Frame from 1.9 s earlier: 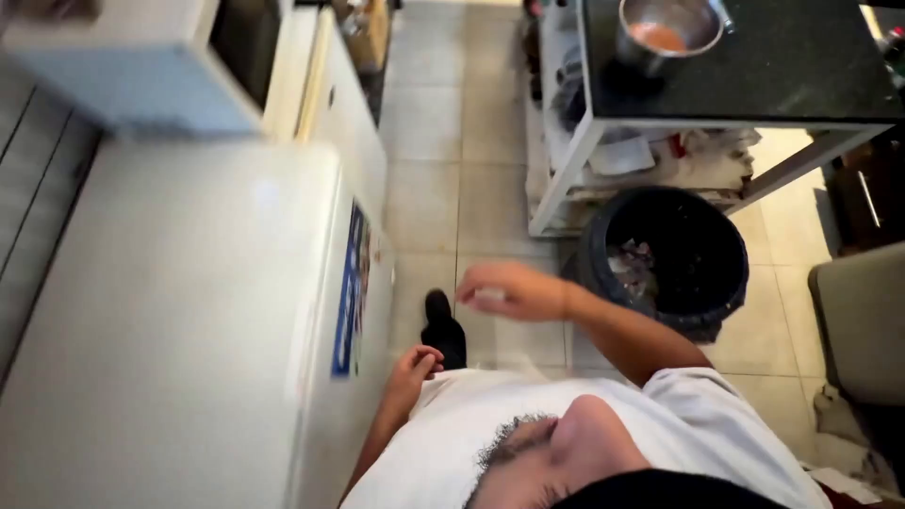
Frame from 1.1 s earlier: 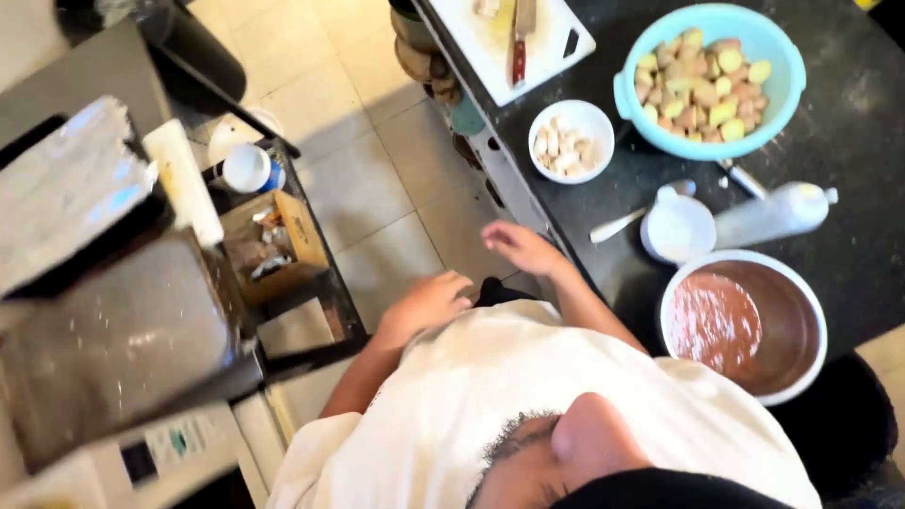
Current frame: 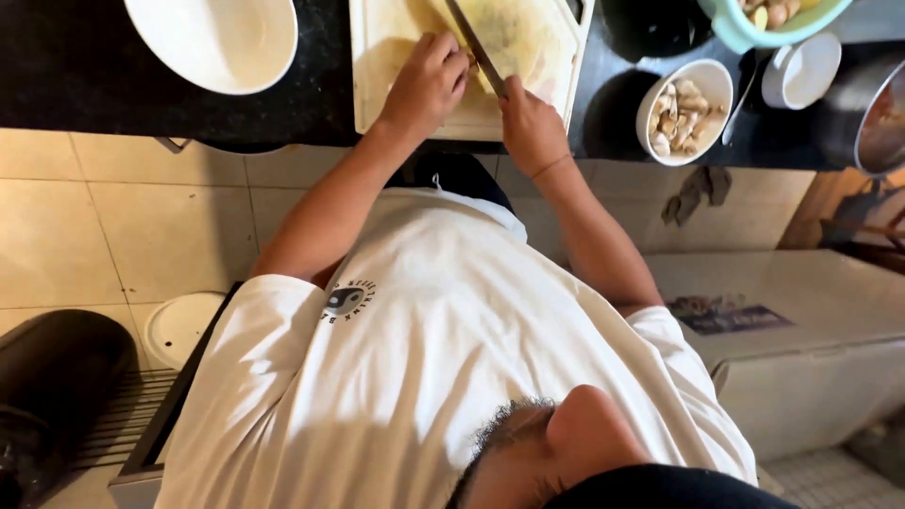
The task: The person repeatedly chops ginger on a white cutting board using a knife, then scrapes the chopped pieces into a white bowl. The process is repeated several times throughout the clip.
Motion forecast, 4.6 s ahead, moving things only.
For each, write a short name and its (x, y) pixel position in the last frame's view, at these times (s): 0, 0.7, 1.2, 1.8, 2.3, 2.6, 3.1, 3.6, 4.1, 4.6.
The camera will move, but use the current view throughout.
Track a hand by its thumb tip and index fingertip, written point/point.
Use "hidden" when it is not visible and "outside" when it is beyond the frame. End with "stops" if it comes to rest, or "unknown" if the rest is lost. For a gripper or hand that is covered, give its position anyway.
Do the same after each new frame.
kitchen knife with dark red handle: (484, 62) (483, 54) (472, 41) (468, 45) (468, 49) (465, 52) (466, 53) (458, 55) (454, 59) (460, 62)
left hand: (465, 69)/(462, 66) (474, 82)/(463, 79) (468, 76)/(459, 74) (464, 78)/(461, 69) (464, 82)/(460, 70) (462, 82)/(459, 82) (464, 83)/(460, 77) (451, 73)/(453, 82) (454, 87)/(446, 88) (457, 90)/(443, 96)
right hand: (504, 105)/(511, 96) (496, 94)/(491, 60) (501, 92)/(495, 51) (488, 94)/(487, 64) (495, 106)/(491, 68) (482, 107)/(482, 72) (482, 105)/(481, 72) (479, 112)/(477, 73) (466, 117)/(473, 90) (462, 104)/(471, 87)

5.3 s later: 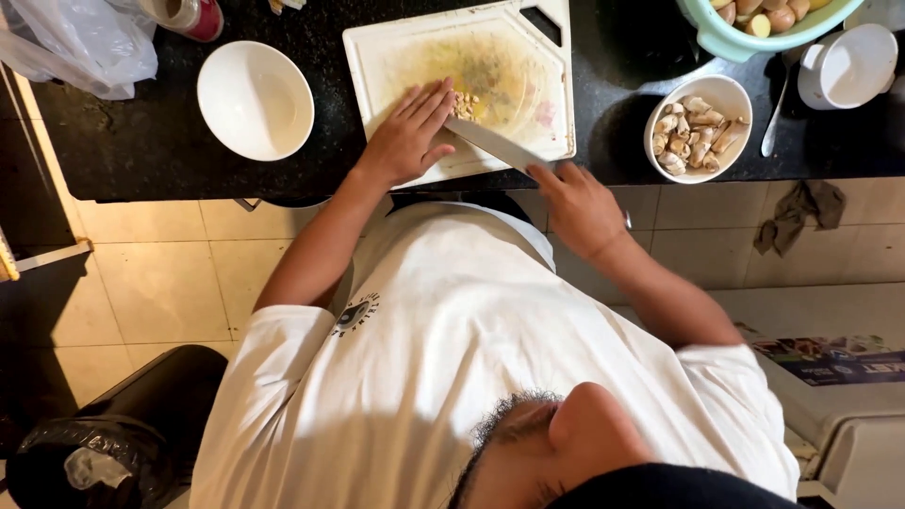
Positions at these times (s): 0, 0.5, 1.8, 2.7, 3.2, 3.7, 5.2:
kitchen knife with dark red handle: (515, 156) (498, 160) (530, 147) (524, 118) (573, 215) (542, 175) (515, 167)
piece of ginger: (462, 105) hidden hidden hidden outside hidden hidden
left hand: (459, 148)/(456, 93) (482, 106)/(469, 64) (447, 8)/outside outside (669, 127)/(670, 121) (457, 124)/(456, 116) (444, 137)/(445, 130)
right hand: (552, 194)/(530, 170) (518, 186)/(509, 153) (546, 177)/(539, 146) (534, 174)/(540, 134) (578, 257)/(578, 232) (571, 210)/(570, 197) (552, 184)/(542, 174)

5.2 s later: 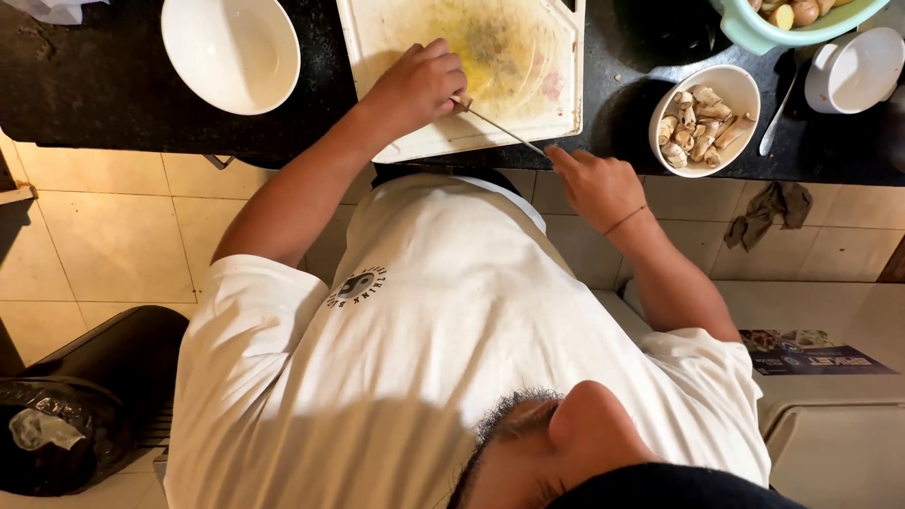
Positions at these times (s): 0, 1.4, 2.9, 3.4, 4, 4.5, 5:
kitchen knife with dark red handle: (526, 144) (481, 72) (469, 67) (460, 64) (460, 77) (486, 100) (565, 130)
piece of ginger: (460, 103) (482, 89) (476, 82) (481, 73) (486, 82) (488, 85) (489, 89)
left hand: (451, 105)/(454, 96) (467, 96)/(471, 93) (456, 95)/(458, 98) (458, 91)/(460, 95) (461, 87)/(458, 94) (498, 143)/(518, 87) (454, 83)/(456, 32)
right hand: (563, 166)/(554, 155) (503, 107)/(504, 82) (494, 111)/(495, 87) (492, 117)/(492, 81) (483, 119)/(487, 98) (506, 142)/(519, 135) (585, 167)/(577, 128)

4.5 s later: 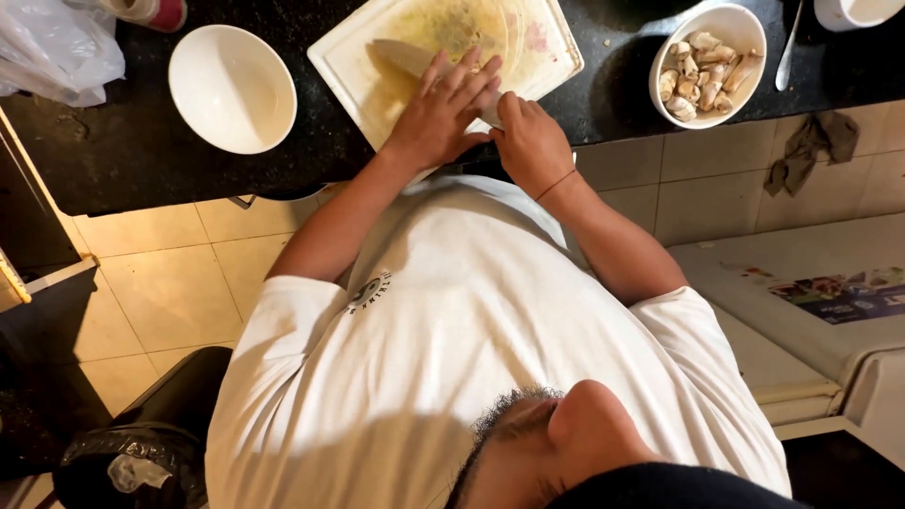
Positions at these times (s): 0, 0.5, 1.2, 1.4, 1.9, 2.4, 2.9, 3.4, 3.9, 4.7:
kitchen knife with dark red handle: (470, 93) (553, 107) (495, 121) (485, 16) (553, 72) (589, 150) (611, 151) (525, 28) (528, 105) (462, 82)
white cutting board: (445, 68) (445, 68) (445, 68) (445, 68) (445, 68) (445, 68) (445, 68) (445, 68) (454, 41) (456, 51)
piece of ginger: hidden hidden hidden hidden hidden hidden (721, 49) (421, 83) (418, 71) (426, 75)
left hand: (489, 133)/(497, 74) (434, 83)/(428, 35) (470, 29)/outside outside outside (689, 84)/(698, 70) (705, 51)/(717, 40) (422, 89)/(422, 76) (422, 95)/(419, 38) (422, 82)/(426, 74)
right hand: (496, 130)/(507, 121) (581, 139)/(565, 102) (498, 136)/(493, 97) (495, 43)/outside (559, 132)/(556, 96) (591, 195)/(587, 165) (615, 190)/(613, 164) (552, 82)/(543, 53) (552, 131)/(549, 109) (486, 99)/(476, 81)

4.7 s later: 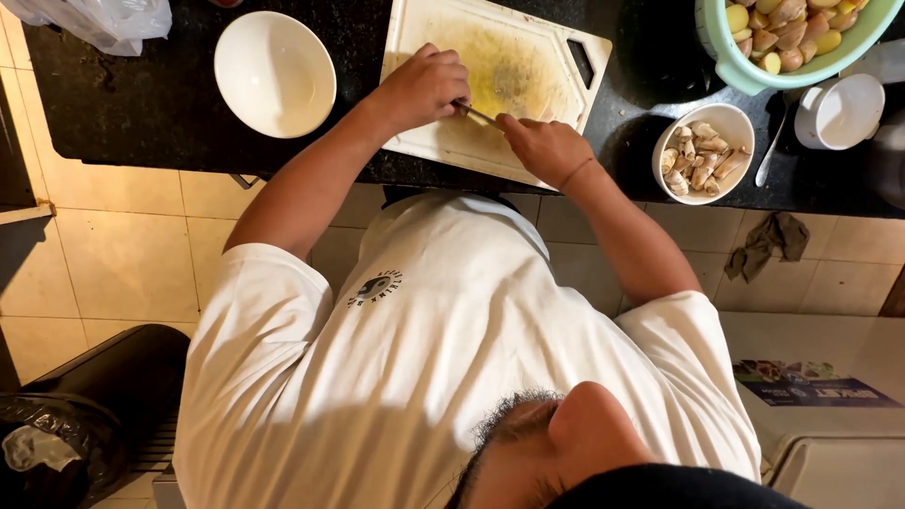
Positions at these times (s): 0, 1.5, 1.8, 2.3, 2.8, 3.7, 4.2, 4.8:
kitchen knife with dark red handle: (492, 122) (478, 135) (546, 170) (514, 122) (506, 115) (495, 100) stops
piece of ginger: (460, 107) (454, 119) (468, 117) (481, 129) (500, 130) stops
left hand: (454, 113)/(460, 107) (443, 124)/(456, 114) (467, 119)/(468, 114) (500, 134)/(484, 108) (518, 139)/(496, 115) (497, 125)/(489, 132) (493, 125)/(494, 123) (498, 130)/(494, 125)
right hand: (510, 142)/(505, 124) (523, 176)/(497, 144) (575, 202)/(567, 189) (533, 158)/(531, 147) (532, 155)/(527, 138) (523, 131)/(520, 114) (513, 129)/(520, 121) (517, 133)/(522, 127)

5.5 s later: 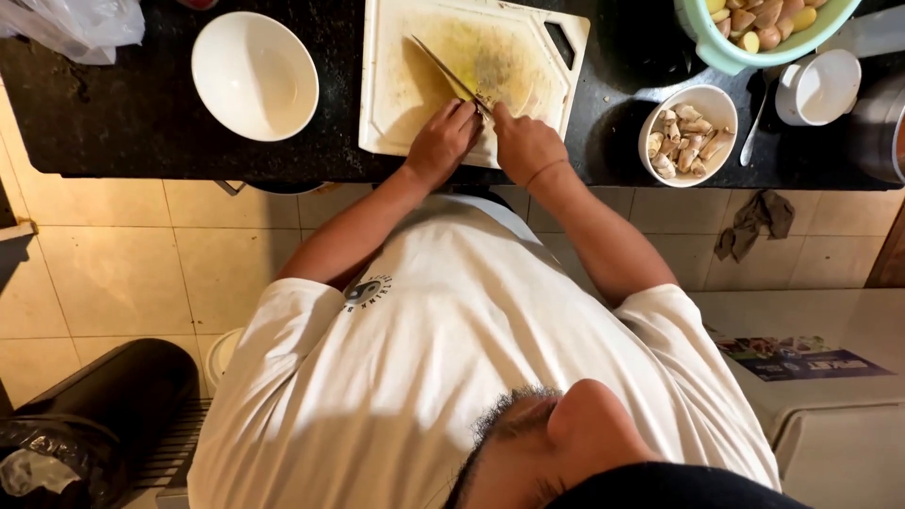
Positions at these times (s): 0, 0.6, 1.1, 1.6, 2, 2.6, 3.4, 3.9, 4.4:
kitchen knife with dark red handle: (474, 99) (474, 109) (470, 108) (468, 110) (487, 125) (554, 180) (481, 166) (507, 97) (574, 184)
piece of ginger: (482, 107) (484, 107) (486, 109) (484, 107) (488, 105) (495, 111) hidden hidden outside
left hand: (483, 129)/(476, 123) (477, 129)/(472, 133) (470, 122)/(467, 129) (467, 124)/(468, 128) (453, 146)/(460, 140) (483, 130)/(488, 75) (492, 96)/(492, 55) unknown
right hand: (497, 138)/(501, 125) (496, 147)/(499, 131) (498, 144)/(495, 116) (492, 149)/(491, 128) (502, 159)/(509, 142) (579, 222)/(572, 196) (479, 188)/(484, 151) (510, 127)/(523, 84) (575, 226)/(570, 197)

